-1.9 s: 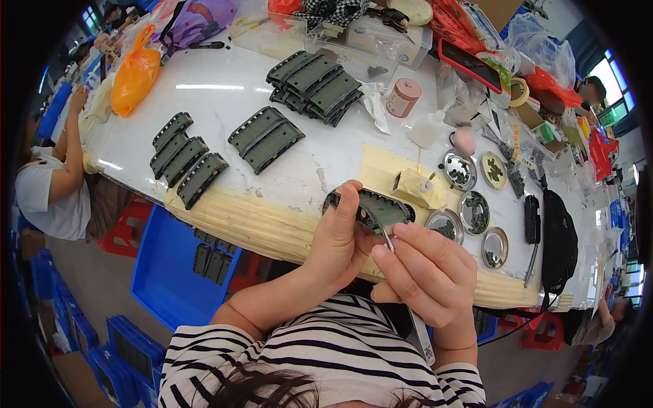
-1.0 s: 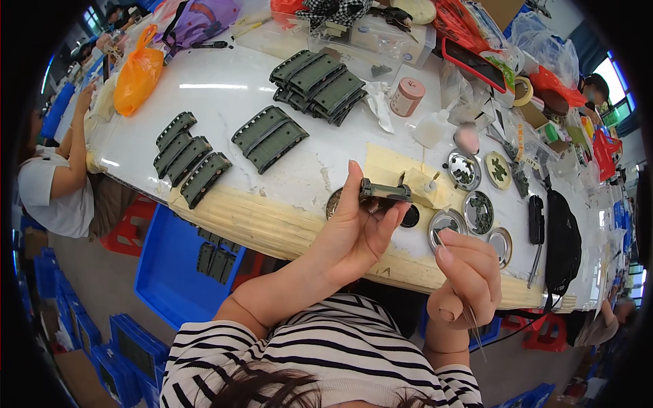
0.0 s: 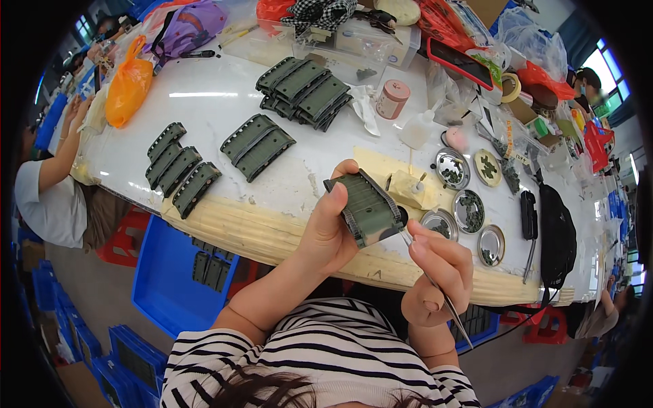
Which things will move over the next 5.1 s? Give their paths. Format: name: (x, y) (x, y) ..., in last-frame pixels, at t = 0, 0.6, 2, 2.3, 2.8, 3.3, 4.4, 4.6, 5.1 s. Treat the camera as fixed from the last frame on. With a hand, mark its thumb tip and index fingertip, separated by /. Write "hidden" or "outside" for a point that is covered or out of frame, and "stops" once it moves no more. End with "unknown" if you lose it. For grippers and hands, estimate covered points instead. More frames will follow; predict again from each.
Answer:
green camouflage model tank hull: (365, 207) (367, 211) (364, 211) (369, 212) (370, 191) (363, 204) (362, 248) (367, 249) (381, 257)
metal tweezers: (439, 289) (436, 291) (432, 292) (444, 283) (455, 279) (488, 259) (497, 211) (503, 245) (456, 259)
left hand: (325, 176)/(357, 166) (331, 186)/(360, 166) (334, 183)/(363, 169) (321, 175)/(367, 174) (332, 165)/(378, 183) (318, 176)/(347, 162) (366, 257)/(374, 202) (374, 247)/(384, 226) (382, 229)/(384, 256)
right hand: (436, 305)/(411, 244) (398, 287)/(406, 249) (393, 307)/(397, 251) (436, 305)/(421, 240) (455, 285)/(431, 236) (495, 259)/(467, 217) (486, 200)/(477, 208) (480, 228)/(466, 227) (409, 259)/(409, 248)

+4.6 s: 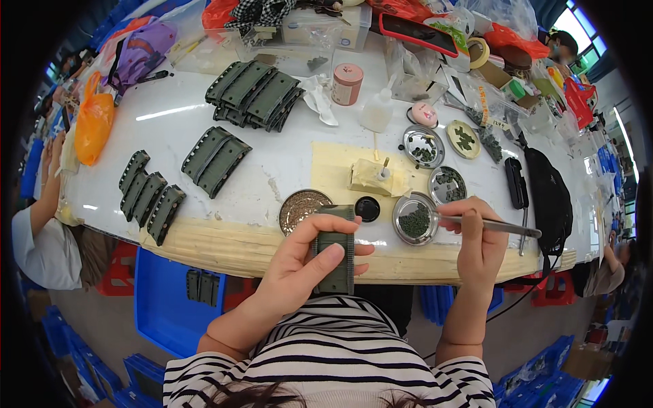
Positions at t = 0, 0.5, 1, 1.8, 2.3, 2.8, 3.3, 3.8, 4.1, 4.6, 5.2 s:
green camouflage model tank hull: (335, 251) (352, 257) (350, 272) (344, 249) (342, 253) (342, 257) (340, 258) (340, 259) (335, 263) (331, 273) (331, 273)
metal tweezers: (488, 224) (430, 252) (425, 271) (408, 293) (415, 291) (430, 284) (417, 286) (409, 296) (396, 313) (404, 321) (397, 325)
left hand: (340, 248)/(351, 223) (348, 227)/(356, 254) (348, 232)/(358, 259) (354, 258)/(361, 226) (353, 260)/(364, 230) (351, 259)/(366, 231) (350, 259)/(365, 233) (349, 256)/(362, 236) (355, 257)/(354, 259) (351, 265)/(348, 275) (353, 265)/(347, 276)
right hand: (459, 209)/(444, 210) (376, 258)/(376, 246) (374, 290)/(370, 257) (369, 287)/(372, 257) (374, 295)/(375, 262) (394, 311)/(385, 260) (381, 296)/(376, 256) (373, 291)/(376, 262) (364, 300)/(370, 273) (365, 328)/(365, 290) (357, 325)/(364, 293)

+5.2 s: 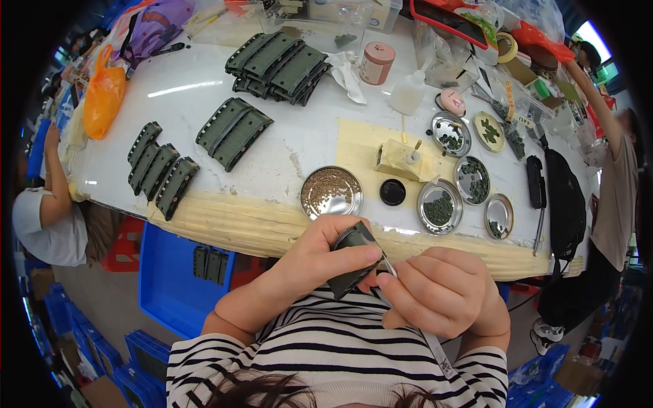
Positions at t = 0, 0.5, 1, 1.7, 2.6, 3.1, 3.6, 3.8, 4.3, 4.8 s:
metal tweezers: (419, 316) (418, 315) (416, 315) (430, 305) (436, 296) stops
left hand: (379, 249)/(371, 260) (380, 251)/(373, 260) (380, 249)/(372, 260) (377, 243)/(376, 256) (373, 232)/(373, 246) stops
right hand: (378, 313)/(389, 280) (378, 313)/(389, 279) (380, 308)/(390, 276) (387, 307)/(392, 271) (392, 307)/(397, 263) (388, 303)/(394, 264) (390, 307)/(396, 264) (391, 308)/(397, 265) (388, 310)/(390, 266) (392, 306)/(392, 265)

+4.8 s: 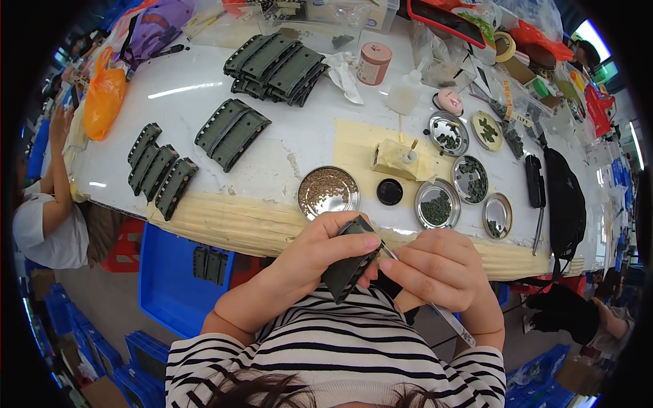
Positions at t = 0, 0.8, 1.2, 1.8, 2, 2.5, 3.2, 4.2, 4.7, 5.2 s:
green camouflage model tank hull: (351, 258) (350, 256) (350, 241) (354, 237) (359, 239) (374, 246) (375, 245) (395, 214) stops
metal tweezers: (430, 298) (431, 290) (440, 291) (422, 290) (425, 292) (417, 293) (421, 287) (404, 308) stops
left hand: (373, 236)/(375, 246) (370, 235)/(373, 241) (365, 233)/(369, 232) (369, 241)/(369, 230) (373, 241)/(375, 229) (382, 259)/(390, 237) (386, 261)/(391, 233) (413, 252)/(378, 177) (395, 236)/(374, 169) (397, 238)/(376, 170)
right hand: (388, 305)/(388, 264) (390, 297)/(393, 257) (395, 303)/(400, 260) (382, 283)/(389, 247) (384, 284)/(392, 249) (377, 293)/(380, 258) (378, 295)/(379, 253) (402, 273)/(393, 249) (400, 275)/(391, 248) (396, 280)/(391, 254)

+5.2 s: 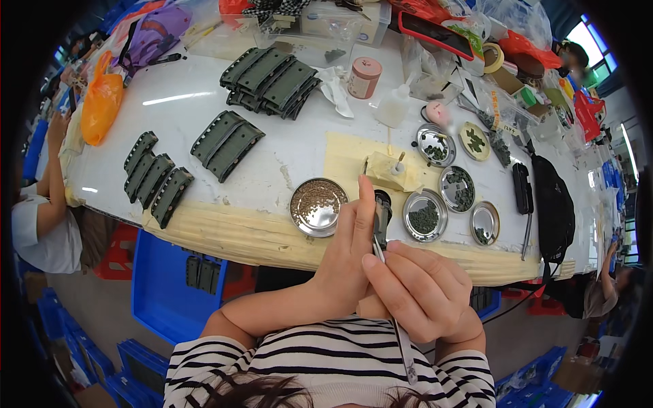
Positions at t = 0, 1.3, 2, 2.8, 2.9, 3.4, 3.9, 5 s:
green camouflage model tank hull: (381, 224) (367, 257) (362, 266) (354, 254) (354, 254) (354, 256) (349, 262) (350, 260)
metal tweezers: (396, 314) (481, 255) (444, 266) (432, 291) (429, 292) (429, 289) (432, 290) (453, 301)
left hand: (385, 246)/(364, 181) (369, 226)/(383, 245) (366, 231)/(367, 256) (365, 249)/(348, 175) (366, 251)/(347, 175) (365, 257)/(350, 179) (364, 256)/(355, 184) (355, 252)/(364, 201)
right hand: (384, 285)/(378, 261) (443, 240)/(436, 222) (404, 298)/(391, 253) (391, 303)/(393, 260) (389, 300)/(391, 260) (390, 304)/(389, 261) (394, 303)/(392, 262) (405, 315)/(411, 268)

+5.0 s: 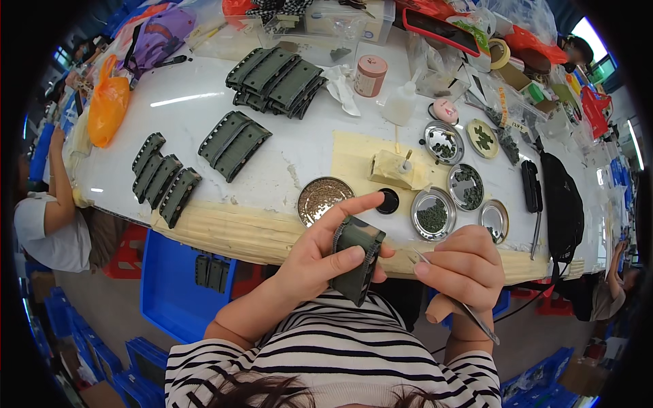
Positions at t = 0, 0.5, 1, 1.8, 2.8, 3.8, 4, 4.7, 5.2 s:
green camouflage model tank hull: (356, 259) (352, 237) (355, 234) (373, 252) (360, 256) (354, 251) (353, 251) (350, 257) (350, 257)
metal tweezers: (459, 301) (461, 241) (463, 222) (458, 241) (468, 210) (436, 186) (437, 186) (438, 218) (439, 216)
thin glue applicator needle with wooden handle: (408, 156) (408, 156) (408, 156) (408, 156) (408, 156) (408, 154) (409, 154) (391, 200) (392, 199)
left hand: (361, 251)/(370, 199) (361, 246)/(357, 222) (363, 244)/(360, 222) (379, 260)/(386, 235) (338, 230)/(387, 229) (332, 223)/(372, 228) (331, 217)/(368, 227) stops
right hand: (411, 315)/(417, 267) (423, 232)/(432, 213) (430, 200)/(438, 192) (394, 242)/(380, 232) (439, 191)/(430, 183) (415, 160)/(419, 150) (416, 159)/(423, 150) (404, 195)/(397, 191) (410, 191)/(401, 188)

